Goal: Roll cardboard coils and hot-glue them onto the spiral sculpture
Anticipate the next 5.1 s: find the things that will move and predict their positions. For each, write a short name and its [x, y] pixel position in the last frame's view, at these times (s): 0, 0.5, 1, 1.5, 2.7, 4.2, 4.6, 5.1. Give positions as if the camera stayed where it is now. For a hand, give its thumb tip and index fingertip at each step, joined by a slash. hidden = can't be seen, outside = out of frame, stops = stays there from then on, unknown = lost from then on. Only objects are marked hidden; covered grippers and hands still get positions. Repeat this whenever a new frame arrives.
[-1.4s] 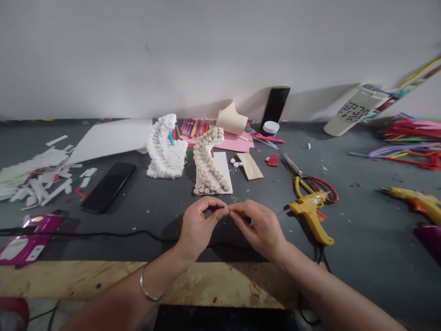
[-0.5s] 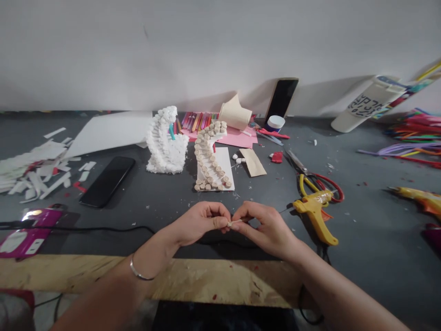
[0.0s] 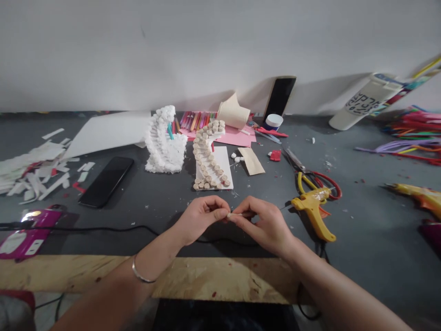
beige cardboard strip coil: [229, 215] [230, 212] [230, 228] [231, 216] [232, 216] [233, 210] [235, 222] [232, 204]
left hand: [232, 212]/[227, 215] [232, 211]/[228, 212] [231, 231]/[224, 227] [233, 218]/[228, 214] [233, 217]/[229, 214] [222, 217]/[226, 215] [227, 228]/[232, 229] [220, 204]/[219, 204]
right hand: [231, 215]/[236, 219] [234, 213]/[234, 216] [231, 226]/[236, 229] [232, 217]/[240, 217] [232, 218]/[238, 220] [248, 206]/[249, 200] [241, 212]/[241, 218] [248, 202]/[245, 204]

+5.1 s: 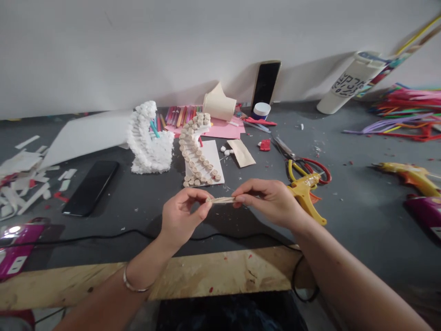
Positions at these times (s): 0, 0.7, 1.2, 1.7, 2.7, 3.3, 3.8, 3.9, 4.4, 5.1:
beige cardboard strip coil: [220, 200] [222, 209] [223, 211] [223, 215] [219, 203] [222, 205] stops
left hand: [209, 202]/[208, 201] [216, 209]/[216, 208] [224, 210]/[221, 212] [230, 222]/[220, 215] [223, 206]/[225, 201] [220, 207]/[221, 205] [223, 210]/[222, 207] [223, 209]/[223, 206] [225, 209]/[219, 201] [224, 209]/[223, 203]
right hand: [237, 197]/[234, 199] [226, 209]/[223, 212] [225, 212]/[228, 214] [226, 216]/[232, 218] [227, 208]/[223, 212] [228, 208]/[228, 211] [227, 209]/[228, 212] [228, 208]/[229, 212] [227, 206]/[227, 211] [226, 208]/[231, 210]

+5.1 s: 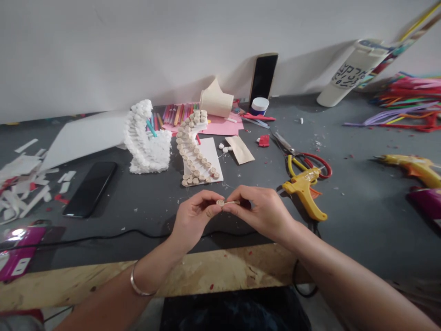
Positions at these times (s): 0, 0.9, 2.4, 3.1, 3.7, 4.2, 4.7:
beige cardboard strip coil: [222, 202] [220, 203] [220, 215] [224, 215] [219, 206] [220, 214] [221, 210]
left hand: [221, 207]/[221, 201] [223, 208]/[222, 202] [216, 220]/[218, 218] [222, 218]/[226, 218] [223, 213]/[221, 201] [218, 217]/[220, 215] [217, 213]/[218, 215]
right hand: [224, 206]/[229, 208] [227, 206]/[226, 206] [235, 187]/[219, 205] [224, 215]/[228, 223] [219, 207]/[227, 217] [217, 214]/[229, 222] [217, 212]/[224, 217]

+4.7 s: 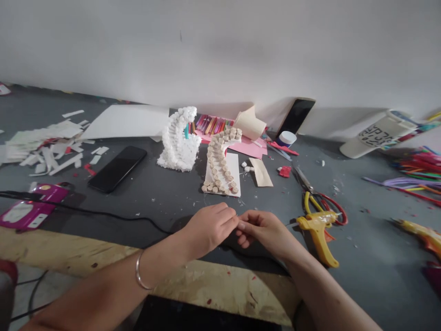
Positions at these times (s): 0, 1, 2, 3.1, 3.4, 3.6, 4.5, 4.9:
beige cardboard strip coil: [238, 222] [241, 220] [226, 197] [221, 195] [221, 194] [222, 194] [219, 193] [223, 195]
yellow hot glue gun: [316, 224] [316, 224] hidden [258, 219] [260, 219] [260, 219] [310, 206] [312, 217]
left hand: [237, 223]/[234, 226] [238, 221]/[239, 220] [230, 202]/[224, 200] [222, 198]/[218, 197] [222, 199]/[219, 197] [222, 198]/[219, 197] [224, 198]/[216, 196] [226, 201]/[220, 200]

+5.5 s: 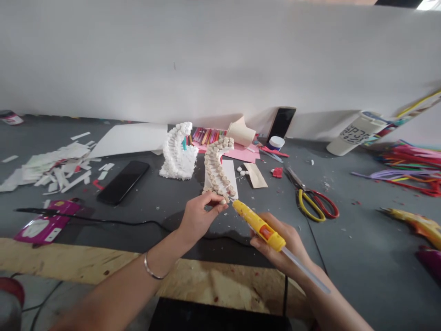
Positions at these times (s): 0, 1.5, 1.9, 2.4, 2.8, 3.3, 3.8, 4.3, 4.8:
beige cardboard strip coil: [224, 201] [229, 204] [234, 207] [233, 214] [233, 211] [227, 207] [201, 211] [202, 210] hidden
yellow hot glue gun: [261, 227] [281, 209] stops
left hand: [226, 205]/[223, 205] [231, 205]/[225, 208] [235, 208]/[229, 213] [240, 217]/[231, 217] [239, 214]/[232, 215] [228, 209]/[226, 211] [200, 211]/[196, 215] [200, 210]/[197, 216] [202, 211]/[201, 217]
right hand: [252, 236]/[252, 227] [245, 216]/[233, 211] [247, 216]/[235, 211] [247, 216]/[239, 218] [244, 215]/[235, 213] [249, 204]/[242, 199] [258, 204]/[250, 196] [290, 226]/[277, 220] [288, 225]/[274, 221]

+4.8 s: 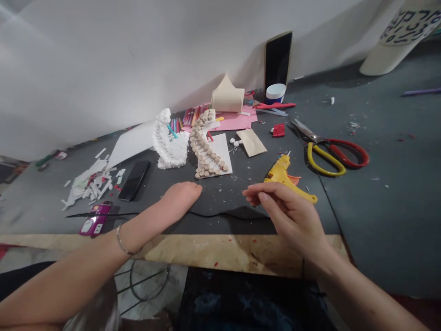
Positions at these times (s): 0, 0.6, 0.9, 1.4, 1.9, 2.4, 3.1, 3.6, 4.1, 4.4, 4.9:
beige cardboard strip coil: hidden hidden hidden hidden [221, 197] [217, 201] [216, 199] [215, 201] [191, 180] [196, 184] [215, 196]
yellow hot glue gun: [279, 172] [279, 172] [279, 172] [279, 172] [279, 172] [279, 172] [279, 172] [279, 172] [278, 176] [268, 178] [243, 182]
left hand: [194, 194]/[195, 199] [193, 194]/[194, 199] [190, 198]/[194, 200] [186, 184]/[188, 187] [220, 196]/[221, 199] [216, 206]/[220, 196] [211, 203]/[215, 201] [207, 205]/[211, 206] [189, 179]/[198, 183] [194, 184]/[203, 187] [212, 203]/[216, 195]
right hand: [262, 194]/[249, 192] [258, 192]/[249, 189] [257, 191]/[250, 189] [258, 191]/[251, 188] [228, 200]/[227, 200] [220, 198]/[224, 201] [220, 201]/[222, 202] [216, 199]/[222, 198] [281, 192]/[278, 182] unknown

